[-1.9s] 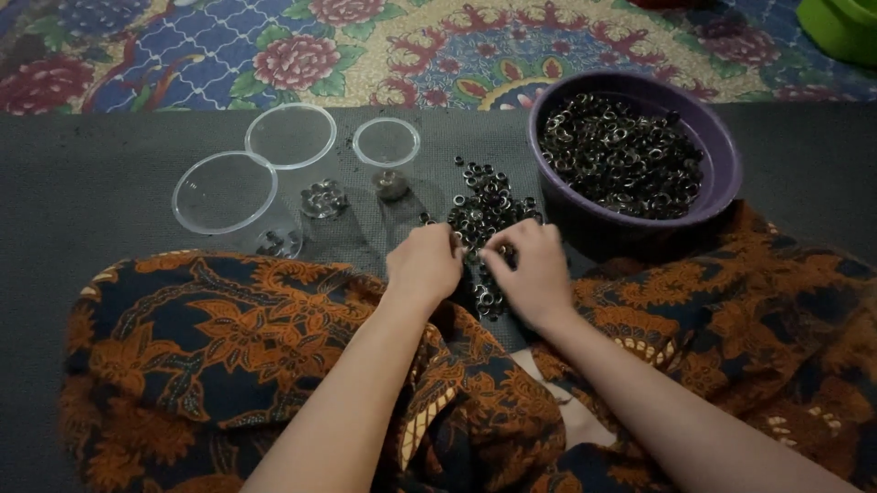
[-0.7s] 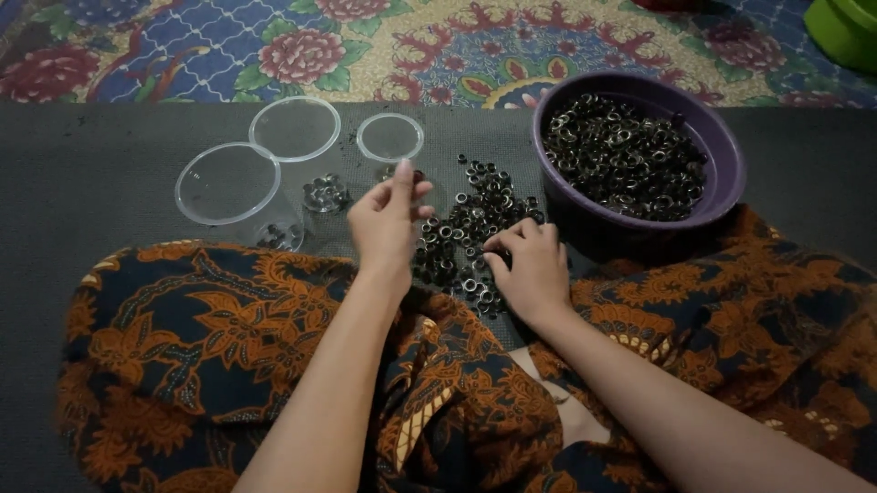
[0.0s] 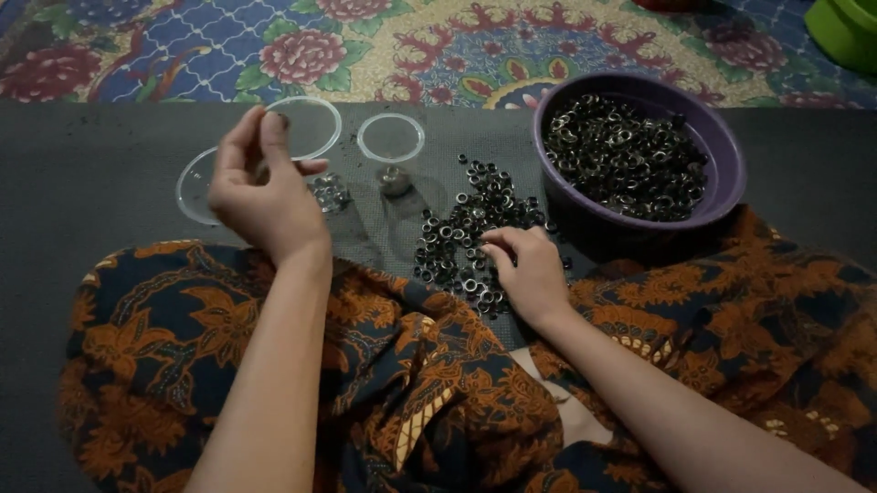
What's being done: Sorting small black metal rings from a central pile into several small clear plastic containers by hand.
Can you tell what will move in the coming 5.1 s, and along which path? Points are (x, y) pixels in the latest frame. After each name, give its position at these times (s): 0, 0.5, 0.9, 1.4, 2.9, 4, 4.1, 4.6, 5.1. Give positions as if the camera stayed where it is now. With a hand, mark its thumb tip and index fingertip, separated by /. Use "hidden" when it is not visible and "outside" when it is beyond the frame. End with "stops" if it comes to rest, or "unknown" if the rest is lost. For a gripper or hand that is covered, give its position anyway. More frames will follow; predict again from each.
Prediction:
small black metal ring: hidden hidden hidden hidden (491, 229) (334, 107) (298, 86) hidden hidden
left hand: (271, 117)/(257, 108) (355, 137)/(360, 126) (473, 244)/(479, 237) (313, 138)/(307, 140) (482, 239)/(478, 237) (324, 115)/(320, 117) (296, 98)/(300, 97) (417, 140)/(422, 137) (445, 229)/(457, 229)
right hand: (486, 250)/(482, 244) (484, 246)/(491, 227) (488, 241)/(501, 232) (470, 276)/(474, 258) (506, 223)/(498, 221) (505, 226)/(493, 226) (510, 230)/(491, 232) (497, 248)/(492, 236) (493, 257)/(486, 244)

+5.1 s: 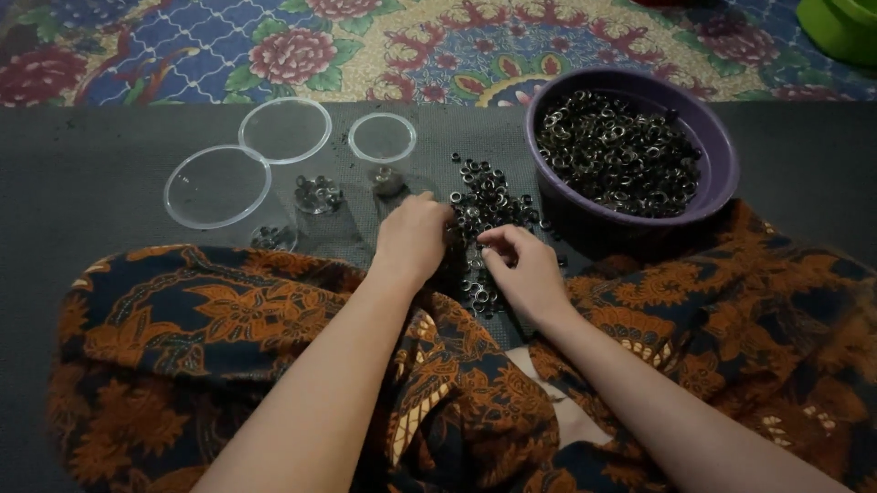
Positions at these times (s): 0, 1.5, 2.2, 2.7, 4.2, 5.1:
small black metal ring: hidden (487, 229) (402, 165) (374, 151) hidden hidden
left hand: (437, 229)/(449, 228) (482, 233)/(488, 233) (390, 155)/(394, 156) (366, 138)/(362, 142) (374, 136)/(371, 143) (466, 274)/(468, 268)
right hand: (486, 256)/(479, 243) (488, 235)/(493, 224) (502, 226)/(507, 224) (502, 222)/(507, 225) (488, 250)/(484, 240) (490, 268)/(487, 268)

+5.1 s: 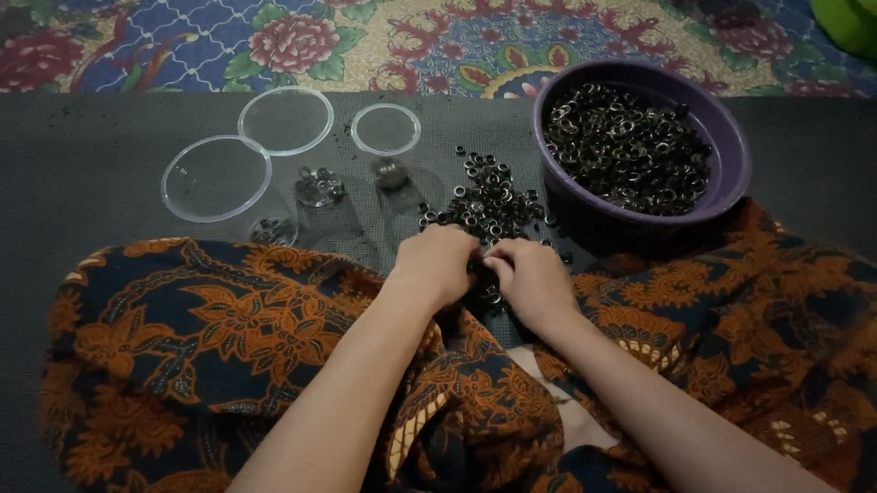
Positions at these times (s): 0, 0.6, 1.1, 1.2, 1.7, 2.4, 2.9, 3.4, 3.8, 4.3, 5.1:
small black metal ring: hidden hidden hidden hidden hidden (491, 222) (472, 212) (243, 94) hidden hidden hidden
left hand: (468, 269)/(470, 264) (452, 259)/(460, 265) (444, 251)/(458, 243) (452, 248)/(468, 243) (478, 243)/(483, 241) (484, 222)/(489, 227) (464, 209)/(471, 211) (221, 95)/(227, 96) (234, 167)/(236, 117) (481, 243)/(493, 228) (211, 148)/(174, 121)
right hand: (493, 264)/(489, 264) (490, 260)/(483, 255) (491, 258)/(483, 249) (490, 255)/(483, 248) (490, 241)/(493, 235) (491, 227)/(498, 217) (509, 224)/(514, 215) (519, 226)/(519, 217) (515, 227)/(517, 217) (485, 234)/(485, 219) (513, 230)/(513, 226)

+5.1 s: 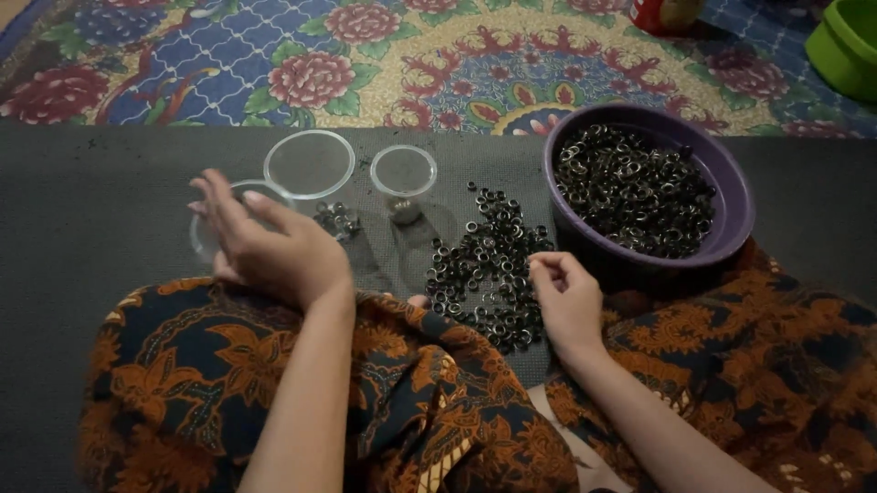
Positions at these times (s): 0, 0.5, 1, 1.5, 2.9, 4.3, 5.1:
left hand: (247, 194)/(213, 167) (406, 210)/(428, 187) (466, 258)/(471, 264) (467, 269)/(472, 274) (480, 279)/(482, 269) (491, 256)/(488, 263) (468, 228)/(454, 252)
right hand: (531, 266)/(531, 261) (494, 305)/(493, 286) (495, 299)/(499, 289) (493, 299)/(500, 293) (496, 291)/(500, 288) (506, 260)/(502, 254) (501, 287)/(500, 272)

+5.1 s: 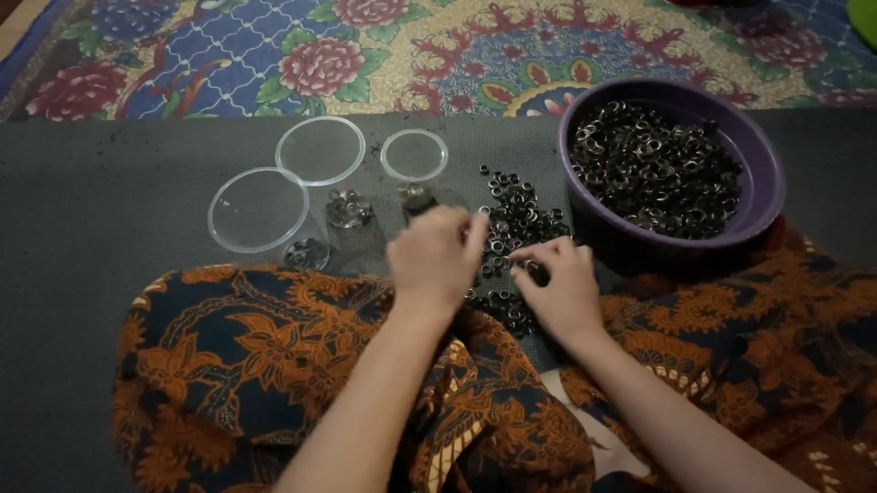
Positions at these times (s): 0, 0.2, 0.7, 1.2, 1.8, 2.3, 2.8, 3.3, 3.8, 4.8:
small black metal ring: hidden hidden hidden (521, 243) (392, 225) (267, 207) hidden hidden hidden hidden
small black metal ring: hidden hidden hidden hidden hidden hidden hidden hidden (506, 262) (472, 204)
left hand: (480, 217)/(467, 241) (469, 269)/(478, 256) (479, 259)/(485, 255) (514, 249)/(509, 235) (402, 145)/(399, 143) (270, 197)/(249, 219) (383, 185)/(394, 164) (494, 271)/(494, 260) (498, 273)/(506, 262) (478, 213)/(449, 161)
right hand: (516, 276)/(515, 261) (508, 284)/(505, 268) (515, 269)/(520, 264) (532, 246)/(527, 235) (506, 276)/(501, 260) (498, 283)/(499, 259) (502, 278)/(501, 257) (507, 275)/(518, 275) (511, 266)/(502, 270) (497, 292)/(499, 272)

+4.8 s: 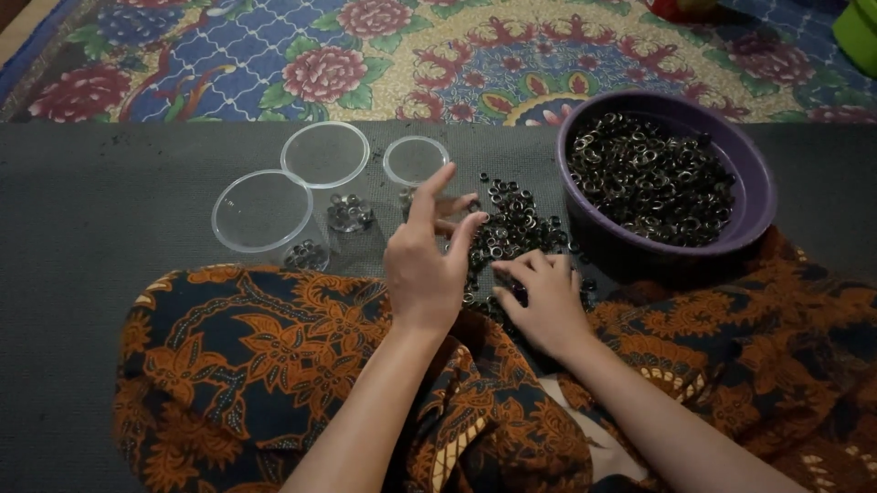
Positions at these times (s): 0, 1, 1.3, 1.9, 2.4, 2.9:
left hand: (480, 214)/(452, 164) (279, 178)/(268, 156) (411, 211)/(423, 201) (508, 268)/(513, 251) (512, 269)/(506, 269) (511, 258)/(510, 255)
right hand: (496, 294)/(498, 274) (487, 311)/(483, 298) (481, 303)/(485, 297) (515, 255)/(503, 253) (517, 252)/(508, 247) (521, 248)/(514, 250)

